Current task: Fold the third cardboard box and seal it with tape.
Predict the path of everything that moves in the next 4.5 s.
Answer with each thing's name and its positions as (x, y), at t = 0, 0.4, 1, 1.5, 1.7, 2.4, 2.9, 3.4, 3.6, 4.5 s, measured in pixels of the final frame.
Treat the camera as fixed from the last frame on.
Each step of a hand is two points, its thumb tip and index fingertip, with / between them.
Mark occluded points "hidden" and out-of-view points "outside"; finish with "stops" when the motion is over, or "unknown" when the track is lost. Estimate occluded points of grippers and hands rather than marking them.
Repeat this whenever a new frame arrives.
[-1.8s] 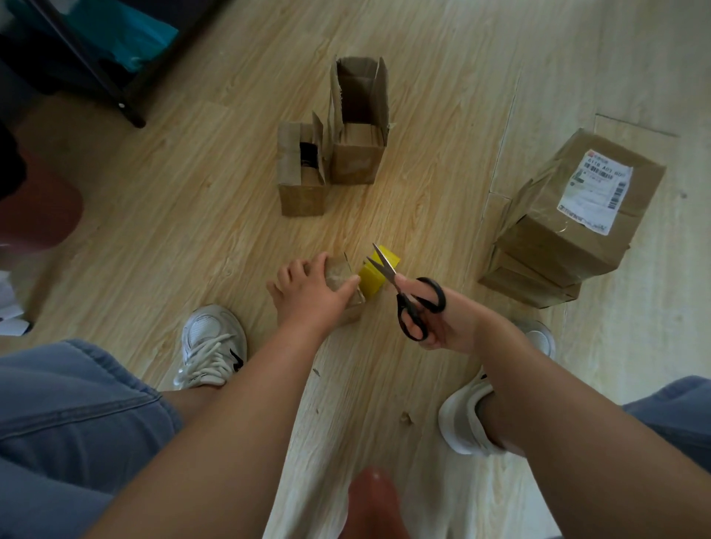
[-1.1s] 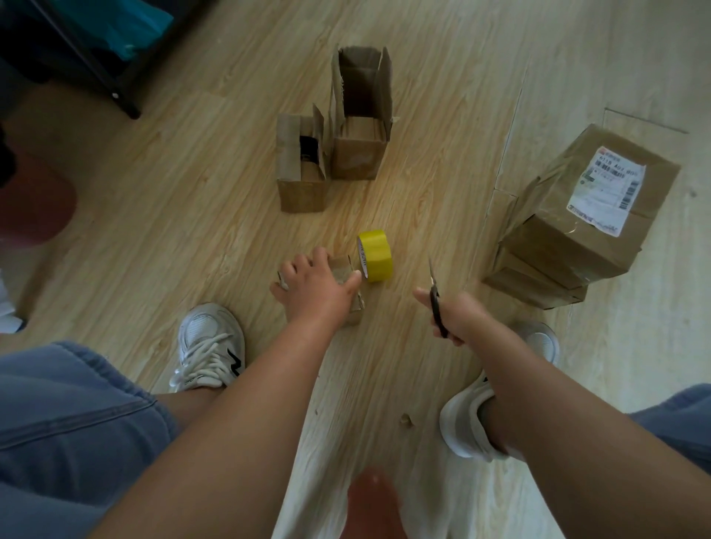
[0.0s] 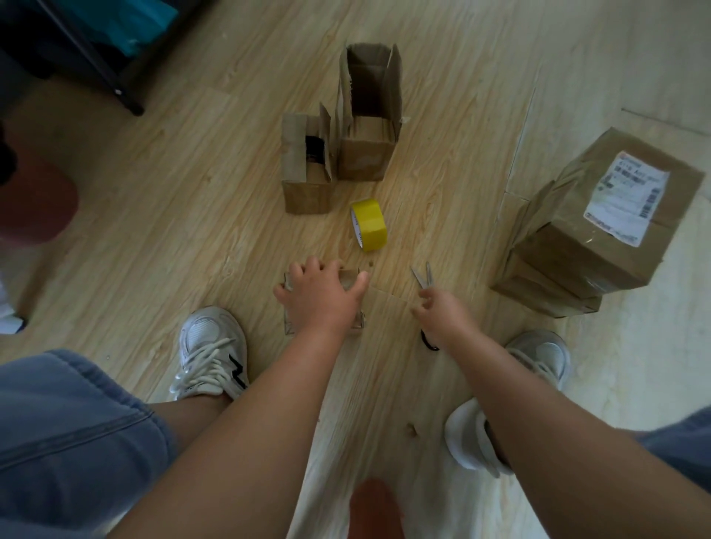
small closed cardboard box: (323, 301) (350, 303) (366, 275) (370, 281) (373, 279) (346, 308) stops
yellow tape roll: (369, 224) (369, 224) (369, 224) (369, 224) (369, 224) (369, 224) (360, 223) (357, 222) (371, 233) (375, 326)
left hand: (364, 270)/(342, 264) (323, 253)/(327, 264) (348, 270)/(332, 255) (305, 251)/(328, 287) (334, 268)/(327, 287) (337, 291)/(308, 280) (338, 295)/(308, 280) (333, 290)/(305, 264) (341, 250)/(334, 246) (347, 274)/(364, 268)
right hand: (412, 303)/(422, 289) (386, 284)/(391, 294) (402, 263)/(402, 255) (403, 285)/(409, 261) (401, 284)/(416, 276) (375, 331)/(383, 319) (377, 236)/(394, 227) (378, 251)/(375, 246) (388, 257)/(385, 254) (391, 299)/(384, 256)

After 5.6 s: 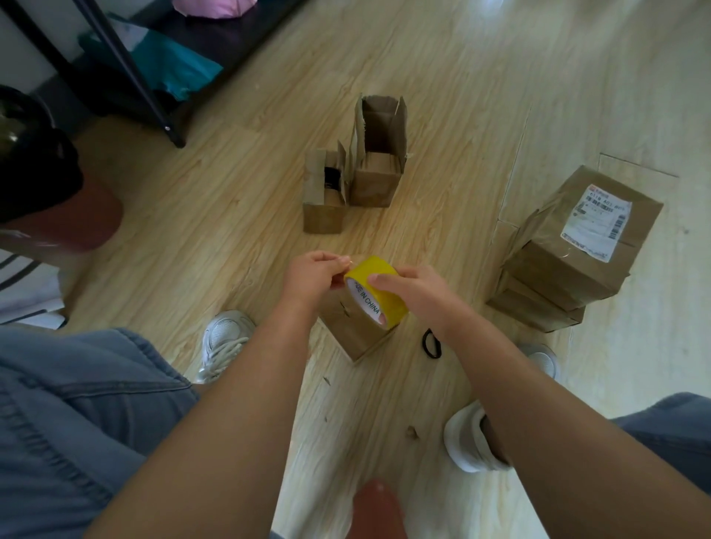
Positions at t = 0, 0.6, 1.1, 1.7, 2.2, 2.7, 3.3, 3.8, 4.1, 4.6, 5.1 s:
yellow tape roll: (375, 292) (391, 321) (403, 340) (402, 323) (395, 310) (396, 312) (396, 309) (398, 304) (403, 313) (406, 301) (407, 299)
left hand: (344, 262)/(344, 265) (325, 261)/(326, 268) (316, 253)/(318, 261) (333, 256)/(328, 262) (338, 261)/(334, 266) (338, 263)/(310, 258) (348, 276)/(340, 258) (358, 293)/(336, 263) (359, 293)/(337, 262) (357, 295)/(352, 285) (364, 287)/(354, 283)
right hand: (371, 279)/(377, 297) (379, 291)/(398, 316) (384, 304)/(423, 322) (399, 315)/(416, 330) (396, 313)/(408, 331) (397, 313)/(406, 330) (386, 307)/(405, 334) (397, 315)/(412, 338) (395, 315)/(418, 347) (399, 306)/(423, 336) (398, 307)/(420, 336)

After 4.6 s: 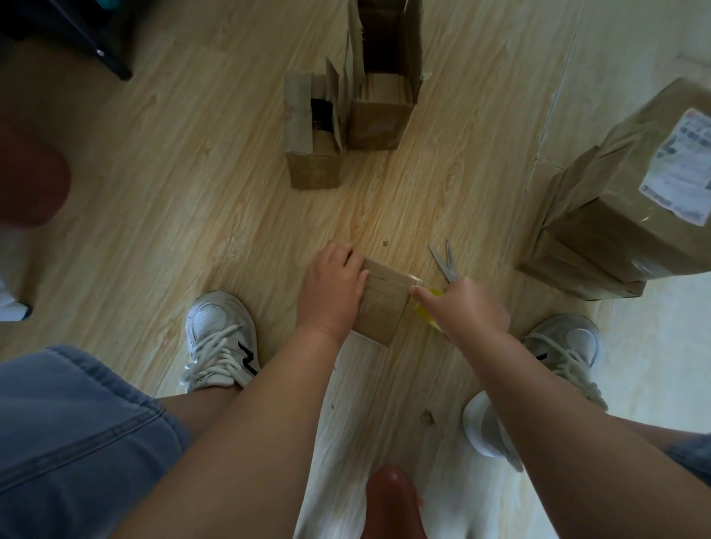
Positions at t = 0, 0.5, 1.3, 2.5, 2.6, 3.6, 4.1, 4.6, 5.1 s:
small closed cardboard box: (367, 297) (368, 295) (356, 290) (362, 290) (363, 291) (371, 296) (358, 295) (365, 292) (347, 273)
yellow tape roll: (430, 309) (431, 309) (439, 320) (433, 319) (435, 322) (429, 293) (410, 308) (448, 339) (417, 305)
left hand: (361, 271)/(355, 258) (369, 262)/(358, 253) (400, 280)/(408, 259) (352, 255)/(331, 222) (355, 255)/(334, 215) (376, 301)/(344, 261) (375, 319)/(343, 250) (363, 306)/(342, 247) (346, 288)/(344, 257)
right hand: (413, 283)/(443, 319) (412, 284)/(440, 318) (407, 288)/(437, 318) (406, 287)/(438, 321) (407, 289)/(440, 321) (412, 255)/(416, 272) (386, 258)/(396, 305) (411, 293)/(446, 335) (387, 261)/(414, 301)

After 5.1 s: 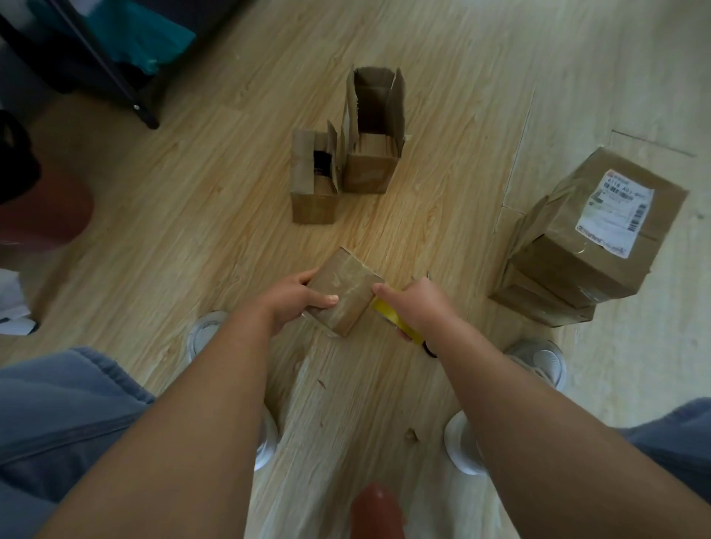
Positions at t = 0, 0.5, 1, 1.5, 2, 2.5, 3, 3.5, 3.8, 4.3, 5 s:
small closed cardboard box: (340, 292) (333, 286) (334, 286) (329, 282) (329, 283) (336, 298) (343, 312) (346, 315) (344, 314) (344, 315) (352, 321)
yellow tape roll: (399, 318) (382, 308) (378, 299) (380, 297) (379, 298) (397, 294) (382, 282) (379, 284) (391, 288) stops
black-handled scissors: (431, 320) (431, 320) (431, 320) (431, 320) (431, 320) (431, 320) (431, 320) (431, 320) (437, 311) (436, 311) (423, 339)
left hand: (338, 305)/(337, 280) (338, 257)/(346, 227) (344, 247)/(340, 248) (350, 247)/(338, 246) (349, 244)/(337, 246) (350, 278)/(337, 252) (343, 280)/(346, 269) (346, 282)/(347, 281) (347, 283)/(347, 279) (345, 283)/(345, 281) (346, 286)/(346, 269)
right hand: (375, 283)/(397, 318) (360, 272)/(383, 302) (360, 275)/(386, 301) (365, 275)/(381, 306) (365, 275)/(379, 297) (392, 286)/(399, 293) (378, 274)/(374, 266) (374, 277)/(376, 263) (441, 309)/(448, 313) (433, 333)/(445, 339) (407, 336)/(419, 371)

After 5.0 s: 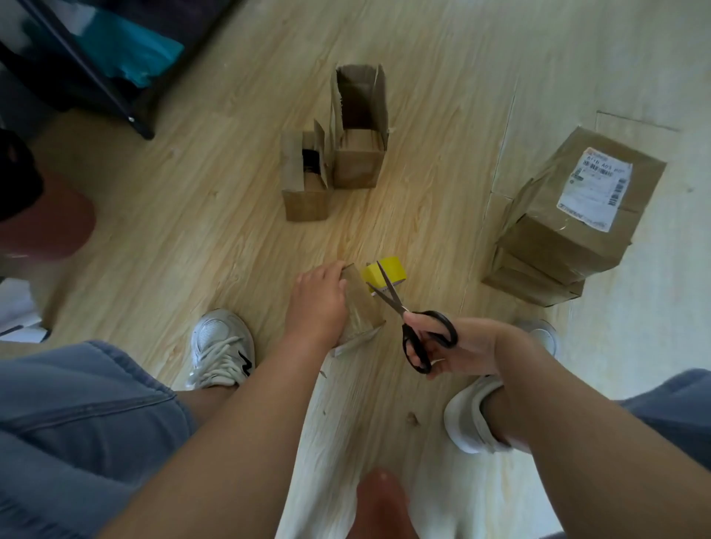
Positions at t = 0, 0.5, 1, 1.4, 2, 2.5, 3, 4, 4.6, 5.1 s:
yellow tape roll: (384, 273) (384, 273) (384, 273) (384, 273) (384, 273) (394, 267) (395, 254) (404, 256) (440, 262) (439, 279)
black-handled scissors: (407, 316) (381, 309) (379, 308) (388, 305) (414, 296) (430, 273) (462, 257) (435, 310) stops
left hand: (338, 276)/(338, 260) (330, 281)/(333, 264) (331, 281)/(333, 264) (330, 281)/(336, 263) (331, 280)/(340, 257) (396, 286)/(372, 257) (380, 271)/(377, 257) (376, 270)/(385, 246) (355, 252)/(353, 224) (342, 273)/(337, 248)
right hand: (397, 318)/(411, 352) (362, 309)/(385, 341) (360, 311)/(393, 338) (368, 304)/(394, 335) (406, 281)/(404, 313) (434, 265)/(433, 312) (469, 241)/(449, 274) (434, 299)/(440, 274) (433, 293)/(448, 271) (456, 298)/(445, 286)

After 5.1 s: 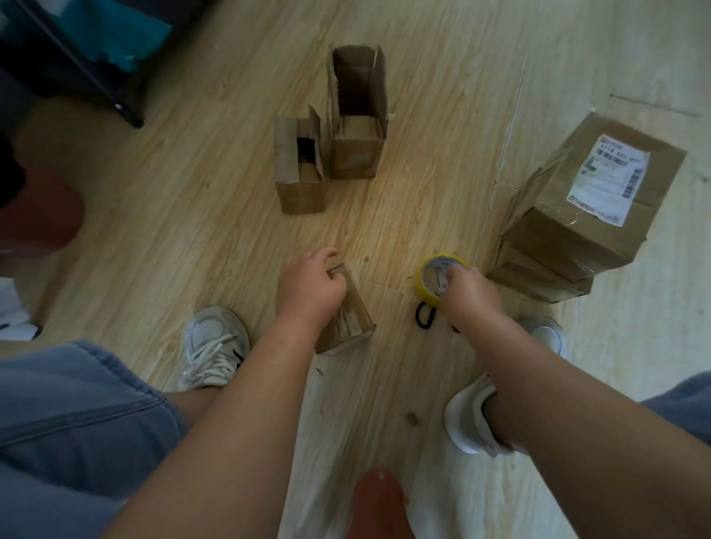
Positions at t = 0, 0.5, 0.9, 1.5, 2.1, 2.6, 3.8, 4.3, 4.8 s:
small closed cardboard box: (337, 309) (344, 297) (380, 280) (364, 270) (366, 273) (366, 270) (360, 273) (373, 168) (399, 173)
yellow tape roll: (440, 279) (446, 294) (454, 315) stops
left hand: (338, 270)/(333, 243) (364, 334)/(333, 241) (368, 329)/(338, 221) (309, 220)/(323, 239) (323, 230)/(329, 244) (329, 234)/(338, 229) (283, 216)/(319, 253) (340, 174)/(323, 185) (346, 172)/(335, 192)
right hand: (458, 295)/(446, 282) (399, 266)/(402, 259) (411, 259)/(413, 283) (386, 258)/(408, 250) (387, 259)/(413, 248) (394, 254)/(423, 236) (382, 287)/(394, 234) (429, 181)/(441, 171) (456, 155)/(461, 151)

